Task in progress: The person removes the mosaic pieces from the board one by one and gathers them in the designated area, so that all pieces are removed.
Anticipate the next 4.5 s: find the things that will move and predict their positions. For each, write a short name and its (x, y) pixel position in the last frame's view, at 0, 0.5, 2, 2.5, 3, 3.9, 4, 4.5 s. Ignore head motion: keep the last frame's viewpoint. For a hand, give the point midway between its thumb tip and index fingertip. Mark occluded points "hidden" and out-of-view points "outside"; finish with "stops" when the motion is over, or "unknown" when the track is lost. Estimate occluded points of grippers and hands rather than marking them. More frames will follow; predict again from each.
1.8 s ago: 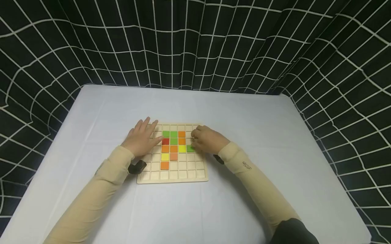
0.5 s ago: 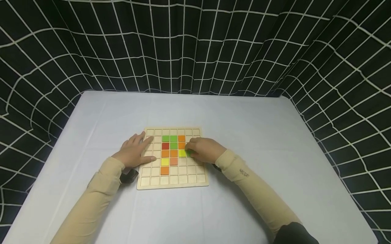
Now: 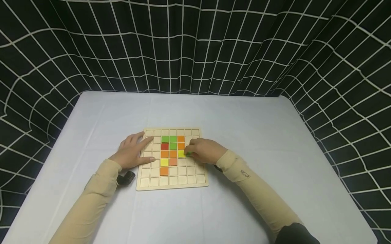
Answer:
green square tile: (189, 154) (190, 153) (189, 151) (195, 141) (204, 133) (209, 131) (209, 131) hidden
right hand: (192, 156) (193, 155) (192, 152) (197, 142) (206, 134) (214, 133) stops

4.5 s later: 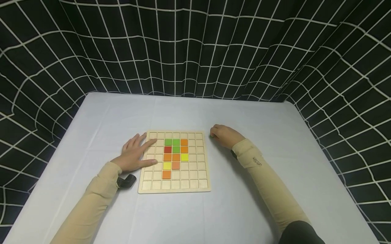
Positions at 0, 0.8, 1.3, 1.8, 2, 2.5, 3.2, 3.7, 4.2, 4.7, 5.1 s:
right hand: (217, 138) (217, 137) (211, 138) (202, 138) (198, 139) (190, 140) (185, 140) stops

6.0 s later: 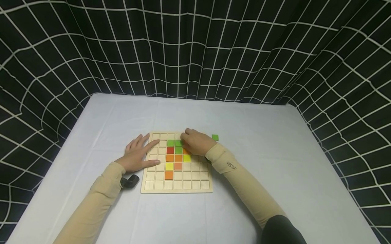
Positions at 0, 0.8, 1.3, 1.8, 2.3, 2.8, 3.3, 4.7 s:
right hand: (187, 143) (188, 142) (190, 140) (195, 140) (199, 139) (202, 138) (205, 137) (213, 135)

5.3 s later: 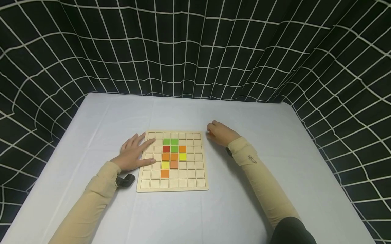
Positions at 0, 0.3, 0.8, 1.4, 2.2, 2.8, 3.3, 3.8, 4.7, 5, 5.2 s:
right hand: (212, 134) (214, 134) (217, 135) (222, 135) (222, 137) (221, 137) (218, 138) (212, 138) (202, 142) (199, 142) (197, 144)

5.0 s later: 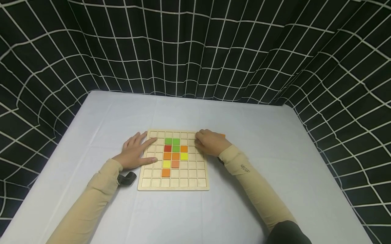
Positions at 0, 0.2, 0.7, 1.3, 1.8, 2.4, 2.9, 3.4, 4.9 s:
right hand: (201, 142) (199, 144) (193, 147) (189, 147) stops

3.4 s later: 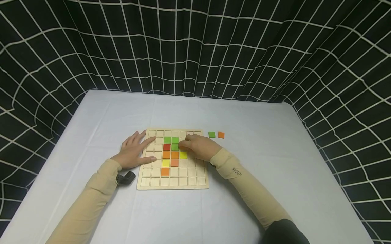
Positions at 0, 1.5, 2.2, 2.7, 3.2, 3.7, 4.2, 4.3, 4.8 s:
orange square tile: (183, 148) (184, 146) (191, 140) (196, 138) (200, 136) (202, 135) (206, 133) (206, 133) (210, 131)
right hand: (186, 149) (186, 147) (193, 142) (198, 139) (201, 137) (203, 137) (207, 136) (207, 135) (211, 134)

